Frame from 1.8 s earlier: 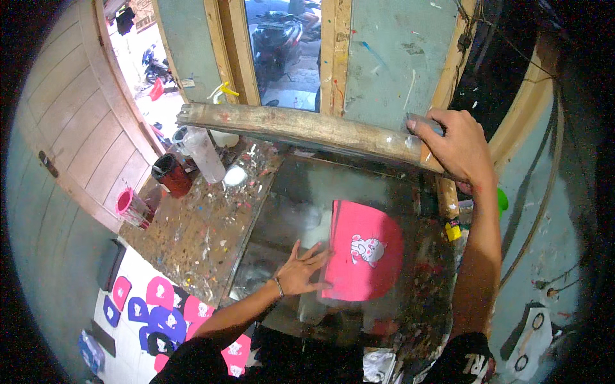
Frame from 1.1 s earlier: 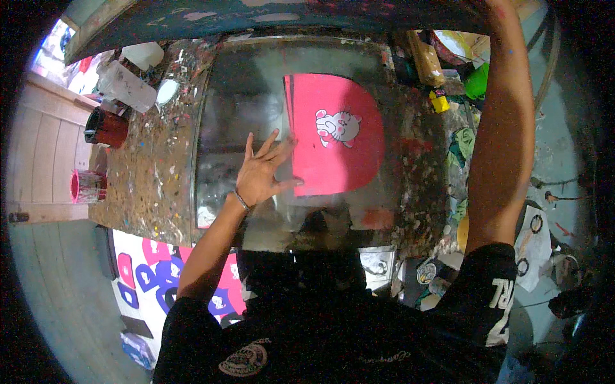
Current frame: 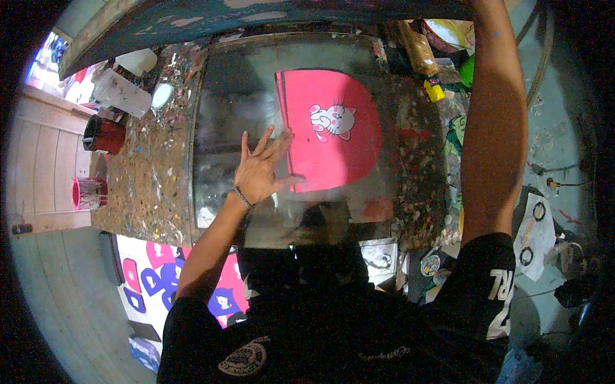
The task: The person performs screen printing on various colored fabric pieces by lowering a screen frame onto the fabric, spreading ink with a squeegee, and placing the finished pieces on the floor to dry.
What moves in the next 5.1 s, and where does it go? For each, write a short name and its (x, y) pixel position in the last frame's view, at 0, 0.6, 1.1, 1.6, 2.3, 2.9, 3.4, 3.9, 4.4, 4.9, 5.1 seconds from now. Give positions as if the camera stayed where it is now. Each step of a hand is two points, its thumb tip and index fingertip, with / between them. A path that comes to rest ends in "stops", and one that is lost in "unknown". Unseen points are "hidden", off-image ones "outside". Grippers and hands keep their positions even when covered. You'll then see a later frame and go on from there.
wooden screen printing frame: (269, 15) (266, 13) (271, 38) (270, 105) (272, 102) (275, 102) (268, 88) (231, 19) (274, 5) (242, 23) (246, 10)
small squeegee: hidden hidden outside (331, 127) (324, 86) (325, 154) (342, 109) hidden hidden hidden hidden
pink fabric piece with cat print: (332, 128) (331, 127) (337, 130) (337, 130) (337, 130) (337, 130) (337, 130) (296, 150) (245, 201) (212, 306) (217, 322)
clear plastic sheet: (325, 135) (325, 135) (442, 137) stops
left hand: (300, 181)/(291, 134) (298, 178)/(290, 135) (295, 97)/(276, 31) (280, 193)/(269, 171) (282, 192)/(271, 173) (284, 194)/(270, 173) (260, 150)/(234, 114) (272, 196)/(269, 170) (240, 233)/(245, 228) (236, 317)/(236, 315) (245, 327)/(243, 327)
right hand: outside outside outside (345, 140)/(334, 111) (338, 84)/(328, 72) (340, 157)/(332, 144) (326, 129)/(351, 86) outside outside outside outside

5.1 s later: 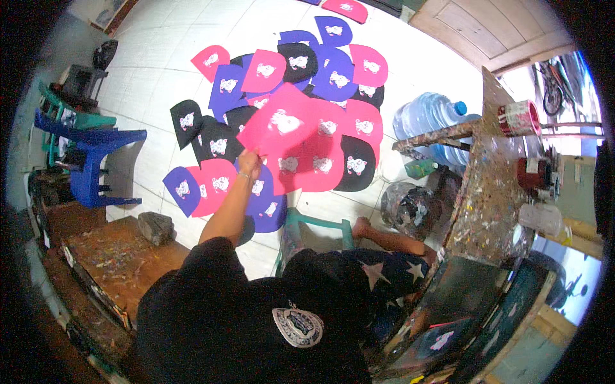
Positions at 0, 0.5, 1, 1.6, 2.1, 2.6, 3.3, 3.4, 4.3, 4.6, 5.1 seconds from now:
wooden screen printing frame: (511, 319) (506, 314) (502, 315) (518, 325) (507, 353) stops
pink fabric piece with cat print: (283, 122) (214, 89) (215, 182) hidden hidden hidden hidden hidden hidden hidden hidden
clear plastic sheet: outside outside outside outside (465, 374) (461, 367) (456, 357) (455, 355) (446, 343) (444, 338) (435, 345)
left hand: (256, 146)/(256, 143) (210, 112)/(210, 112) (274, 146)/(270, 148) (435, 293)/(444, 294) (422, 311)/(442, 311) (425, 310)/(445, 311) (422, 311)/(445, 311) (422, 311)/(445, 311) (424, 313)/(446, 312) (422, 312)/(446, 311) (428, 331)/(445, 330)
right hand: (482, 383)/outside outside/(478, 383) outside (497, 378)/(493, 380) (510, 381)/outside (513, 380)/(501, 383) (511, 380)/outside (511, 380)/(497, 383) (509, 380)/(504, 378) (510, 380)/(499, 382) (509, 380)/outside

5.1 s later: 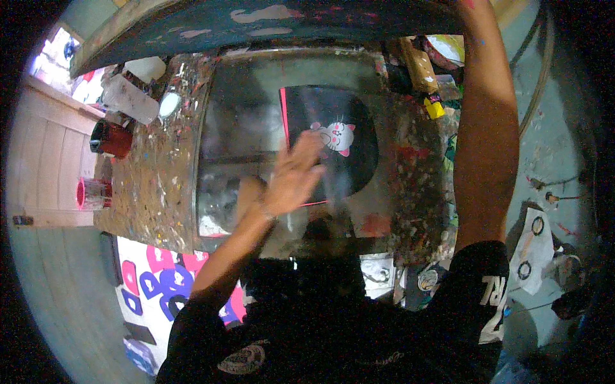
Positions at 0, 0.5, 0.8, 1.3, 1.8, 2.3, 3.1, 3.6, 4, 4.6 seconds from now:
wooden screen printing frame: (269, 23) (256, 107) (272, 118) stops
small squeegee: hidden (339, 127) (328, 156) (329, 166) (327, 102) (318, 150) (341, 164) (331, 103) (327, 95) (324, 117)
clear plastic sheet: (346, 149) (415, 140) stops
left hand: (324, 174)/(320, 139) (259, 164)/(238, 134) (280, 203)/(264, 183) (284, 205)/(269, 183) (281, 206)/(269, 188) (283, 205)/(270, 186) (281, 205)/(269, 187) stops
right hand: outside (336, 137)/(352, 103) (340, 173)/(336, 148) (349, 168)/(335, 147) (344, 110)/(333, 90) (331, 155)/(320, 139) (360, 172)/(347, 150) (344, 105)/(333, 92) (340, 101)/(334, 87) (337, 122)/(328, 111)

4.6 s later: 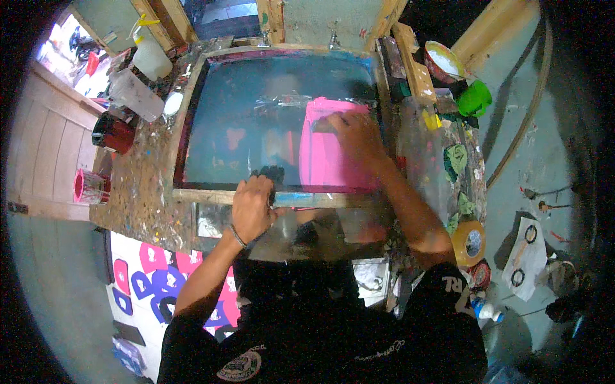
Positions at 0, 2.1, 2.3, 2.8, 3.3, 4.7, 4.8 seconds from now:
wooden screen printing frame: (280, 124) hidden (281, 14) (296, 8) (309, 7) (293, 29) (290, 28)
black fabric piece with cat print: hidden (220, 302) (216, 317) (188, 280) (177, 258) stops
clear plastic sheet: (422, 156) (422, 156) (422, 156) hidden hidden (370, 160) (368, 159)
left hand: (286, 208)/(270, 194) (222, 322)/(220, 317) (235, 324)/(231, 322) (200, 279)/(201, 278) (211, 252)/(215, 253) (335, 188)/(340, 163) (353, 196)/(359, 168)

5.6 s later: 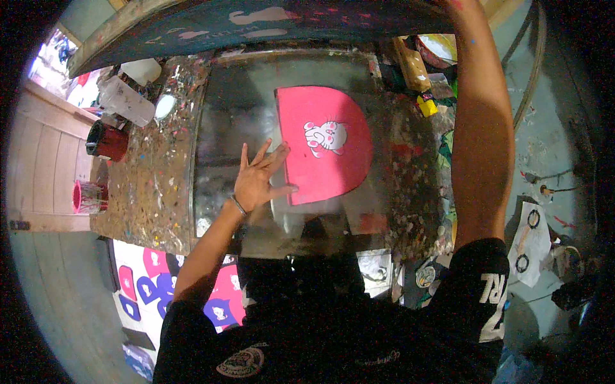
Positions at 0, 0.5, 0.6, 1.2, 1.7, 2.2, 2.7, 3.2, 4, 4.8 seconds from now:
wooden screen printing frame: (264, 24) (262, 31) (260, 33) (262, 35) (259, 36) (262, 34) (263, 32) (260, 28) (269, 121) (270, 119)
small squeegee: hidden hidden hidden hidden hidden hidden hidden hidden (327, 145) (316, 96)
clear plastic sheet: (320, 147) (319, 147) (319, 148) (319, 148) (319, 148) (319, 148) (319, 148) (404, 141) (421, 156) (421, 156)
left hand: (294, 190)/(286, 150) (293, 185)/(286, 146) (293, 185)/(286, 145) (294, 194)/(288, 149) (295, 194)/(287, 148) (294, 194)/(288, 149) (294, 195)/(287, 151) (407, 157)/(387, 99) (290, 202)/(271, 181) (286, 206)/(274, 187)
right hand: outside outside outside outside outside outside outside outside (343, 153)/(332, 131) (330, 101)/(323, 91)

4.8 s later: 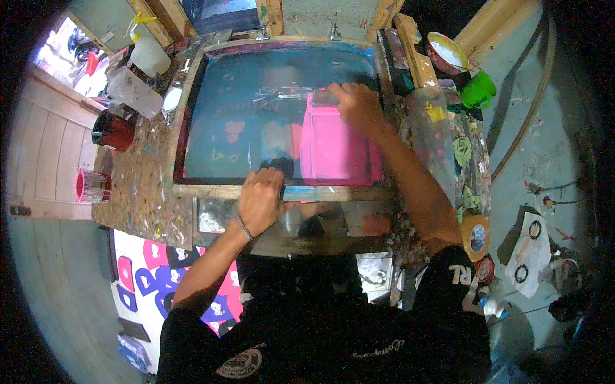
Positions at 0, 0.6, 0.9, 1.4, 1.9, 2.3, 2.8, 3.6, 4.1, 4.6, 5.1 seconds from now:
wooden screen printing frame: (280, 116) (276, 113) (284, 53) (268, 35) (306, 4) (302, 8) (306, 10) (315, 9) (276, 18) (287, 18) (285, 21)
small squeegee: (327, 96) (331, 170) (369, 19) outside hidden hidden hidden hidden hidden hidden hidden
pink fabric piece with cat print: (337, 140) (337, 140) (337, 140) (258, 196) (238, 228) (214, 283) (197, 287) (169, 299) hidden hidden hidden
clear plastic sheet: (430, 144) (430, 144) (430, 144) (430, 144) (430, 144) (430, 144) (430, 144) (430, 144) (368, 161) (334, 144) (332, 144)
left hand: (292, 204)/(281, 184) (286, 195)/(266, 173) (291, 139)/(274, 117) (216, 241)/(201, 232) (231, 243)/(233, 238) (228, 305)/(228, 304) (209, 285)/(217, 284) (213, 252)/(210, 248) (367, 192)/(376, 170) (298, 188)/(293, 151) (299, 187)/(293, 148)
right hand: (340, 101)/(334, 91) (338, 184)/(343, 159) (342, 32)/(386, 26) outside outside outside (442, 14)/(449, 14) outside outside outside outside

